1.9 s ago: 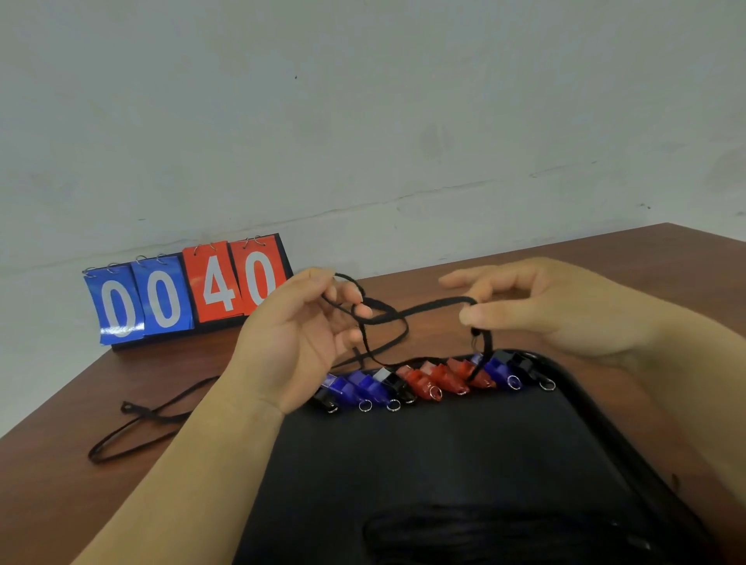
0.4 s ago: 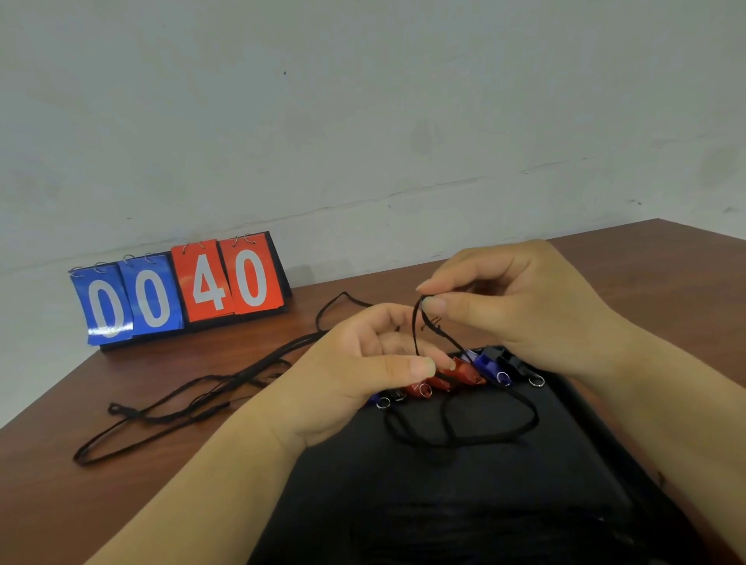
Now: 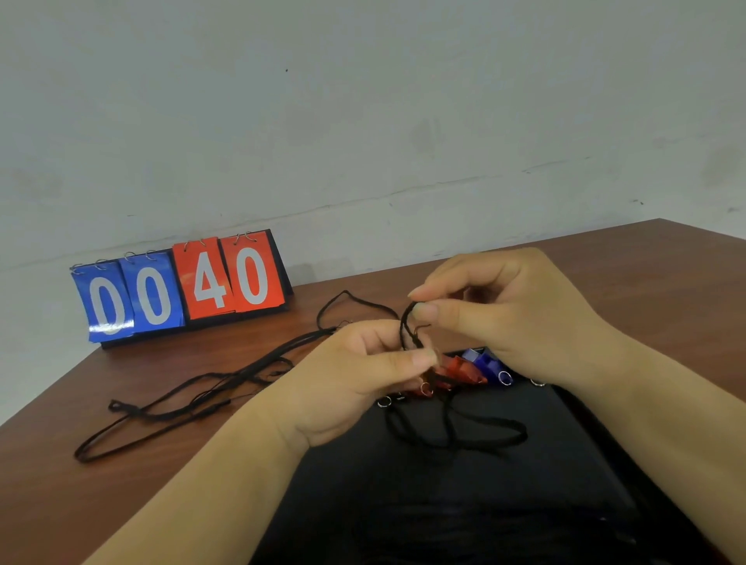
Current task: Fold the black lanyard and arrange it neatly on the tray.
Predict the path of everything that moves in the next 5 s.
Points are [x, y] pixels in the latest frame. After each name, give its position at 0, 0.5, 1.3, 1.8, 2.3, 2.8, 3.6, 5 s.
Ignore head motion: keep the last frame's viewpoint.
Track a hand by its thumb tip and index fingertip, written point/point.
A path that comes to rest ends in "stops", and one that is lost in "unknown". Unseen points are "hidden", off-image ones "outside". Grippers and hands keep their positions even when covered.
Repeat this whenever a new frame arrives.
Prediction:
black lanyard: [452, 440] [350, 281] [382, 282] [390, 333] [388, 434] [380, 440] [388, 438] [451, 462]
left hand: [431, 359]/[437, 357] [341, 275]/[336, 315] [286, 284]/[297, 289] [315, 283]/[311, 224] [350, 287]/[373, 317] [408, 343]/[374, 380] [412, 354]/[378, 388] [370, 470]/[383, 461]
right hand: [418, 308]/[411, 297] [474, 253]/[472, 248] [524, 273]/[522, 268] [481, 276]/[476, 262] [435, 317]/[433, 301] [426, 378]/[400, 323] [429, 360]/[422, 345] [536, 460]/[526, 439]

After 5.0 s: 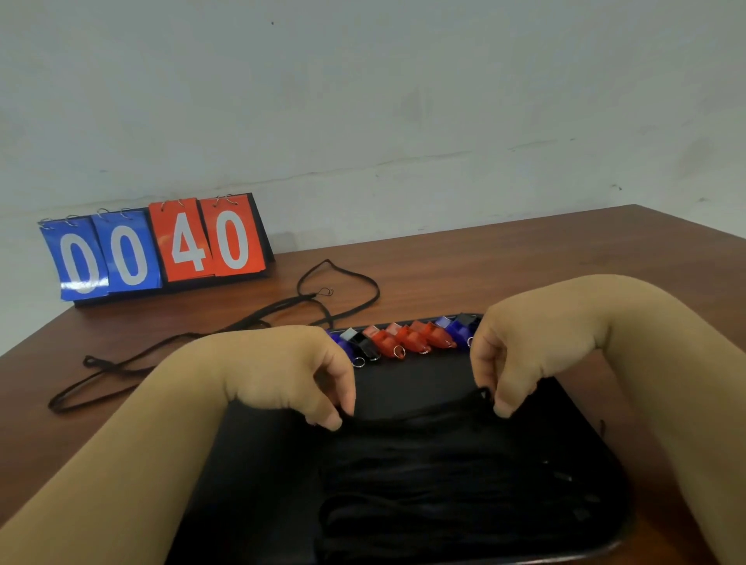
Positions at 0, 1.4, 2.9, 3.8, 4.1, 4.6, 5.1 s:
black lanyard: [417, 418] [421, 445] stops
black lanyard: [338, 315] [338, 315] [276, 282] [253, 236] [286, 242] [315, 240] [320, 254]
left hand: [339, 421]/[353, 413] [353, 431]/[362, 430] [255, 298]/[256, 296] [158, 247]/[167, 244] [155, 253]/[165, 254] [175, 243]/[184, 242] [180, 238]/[183, 237]
right hand: [492, 412]/[485, 396] [467, 427]/[451, 406] [309, 252]/[307, 260] [328, 241]/[331, 235] [411, 235]/[416, 231] [450, 241]/[452, 232] [460, 267]/[460, 264]

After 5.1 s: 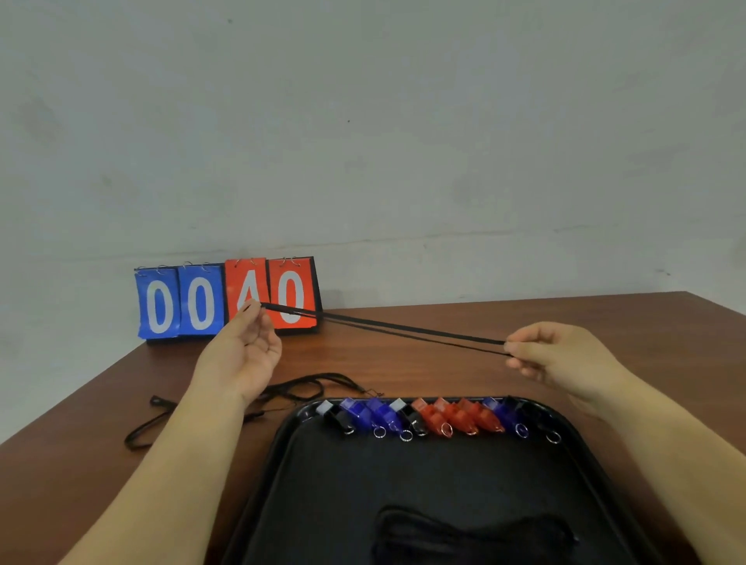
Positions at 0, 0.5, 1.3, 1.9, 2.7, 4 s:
black lanyard: [379, 326] [367, 325] [373, 463] [384, 489] [423, 334] [458, 502]
left hand: [262, 302]/[261, 300] [246, 290]/[260, 286] [362, 324]/[373, 309] [410, 367]/[412, 372] [353, 336]/[359, 326] [376, 499]/[381, 516]
right hand: [509, 349]/[509, 346] [504, 354]/[504, 352] [450, 363]/[446, 348] [432, 396]/[427, 368] [498, 332]/[502, 331] [561, 511]/[563, 527]

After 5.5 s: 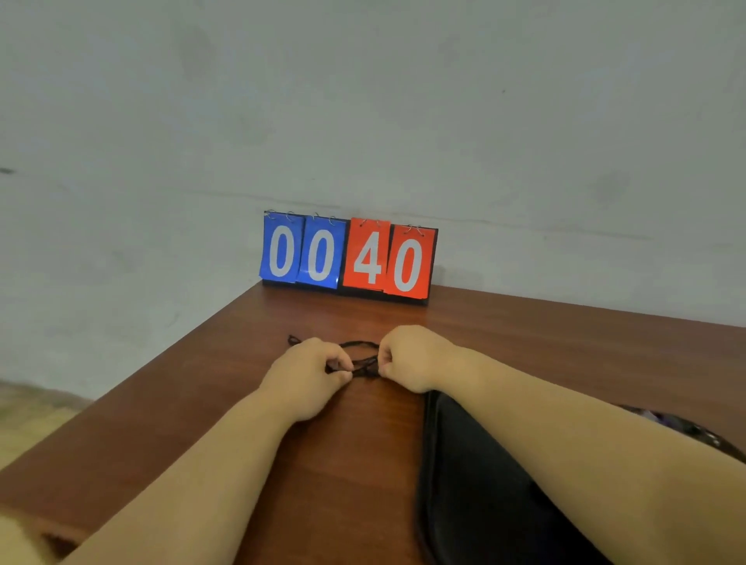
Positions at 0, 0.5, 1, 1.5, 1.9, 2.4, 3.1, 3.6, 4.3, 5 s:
black lanyard: [364, 369] [384, 352] [386, 275] [493, 251] [505, 232] [511, 224] [570, 411] [578, 407] [590, 460] [589, 475]
left hand: [352, 370]/[352, 368] [393, 365]/[398, 369] [364, 267]/[372, 295] [336, 228]/[339, 246] [339, 217]/[340, 208] [362, 113]/[362, 100] [674, 211]/[636, 179] [636, 281]/[637, 251] [540, 446]/[541, 448] [532, 436]/[530, 429]
right hand: [379, 366]/[385, 376] [389, 320]/[391, 330] [561, 259]/[555, 262] [677, 271]/[663, 279] [714, 266]/[706, 275] [675, 325]/[677, 329] outside/[708, 161] outside [704, 499]/[718, 506] [659, 467]/[720, 494]

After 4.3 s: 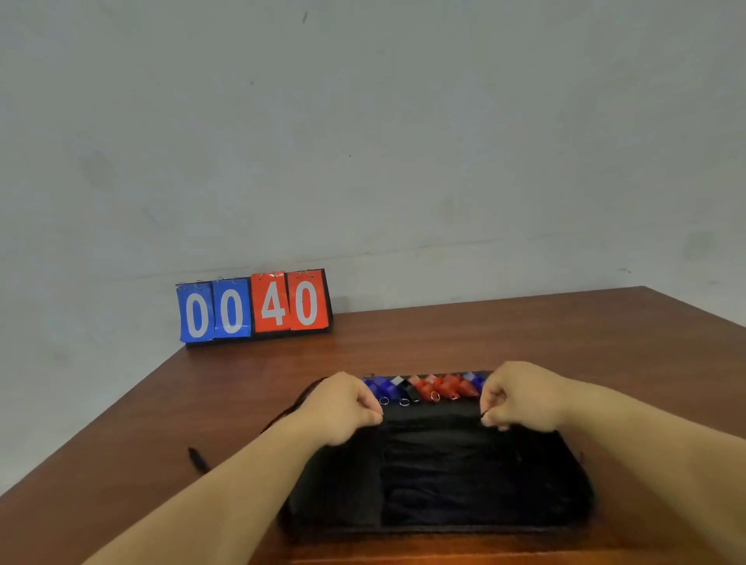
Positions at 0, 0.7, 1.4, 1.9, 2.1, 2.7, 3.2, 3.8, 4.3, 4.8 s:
black lanyard: [200, 463] [200, 463] [154, 478] [103, 407] [147, 389] [249, 381] [295, 325] [300, 390] [304, 423] [335, 383]
left hand: [381, 417]/[383, 418] [362, 409]/[368, 405] [229, 473]/[211, 477] [159, 398]/[157, 421] [149, 396]/[147, 419] [201, 409]/[210, 408] [194, 340]/[188, 332] [268, 295]/[273, 294] [339, 296]/[341, 300] [377, 323]/[376, 300]
right hand: [484, 422]/[493, 424] [439, 406]/[480, 414] [250, 457]/[248, 443] [235, 371]/[241, 372] [312, 343]/[317, 344] [396, 323]/[399, 325] [421, 308]/[421, 307] [404, 338]/[407, 331] [350, 320]/[348, 307] [368, 304]/[374, 304]

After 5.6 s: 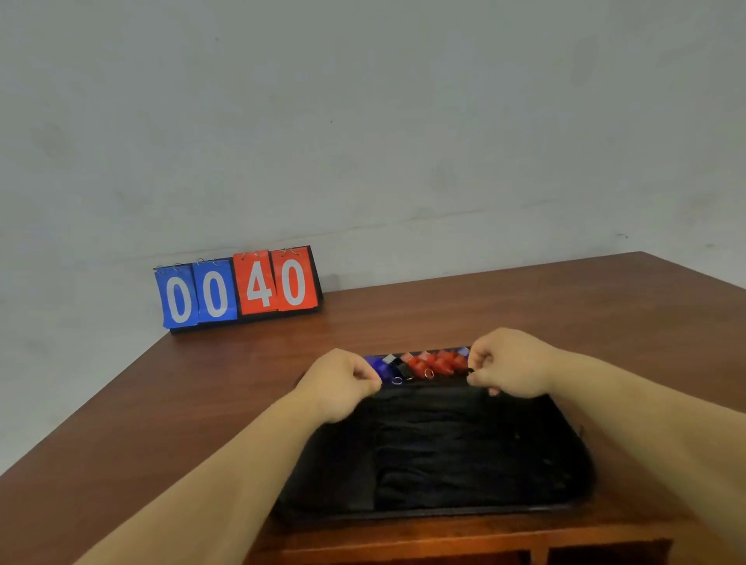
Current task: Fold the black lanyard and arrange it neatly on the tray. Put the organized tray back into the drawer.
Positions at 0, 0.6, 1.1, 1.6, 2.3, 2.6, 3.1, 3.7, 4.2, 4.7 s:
black lanyard: [425, 386] [431, 399] [432, 452] [432, 452] [432, 452] [432, 452] [432, 452] [432, 452] hidden hidden
black plastic tray: [429, 425] [429, 425] [429, 425] [427, 423] [391, 471] outside outside outside outside outside
left hand: [376, 385]/[380, 393] [401, 382]/[390, 413] [415, 397]/[409, 407] [363, 401]/[341, 380] [280, 454]/[259, 421] outside/[146, 521] outside outside outside outside
right hand: [470, 381]/[480, 383] [462, 380]/[473, 397] [488, 396]/[481, 408] [502, 406]/[517, 368] [496, 442]/[502, 405] [466, 535]/[457, 480] outside outside outside outside

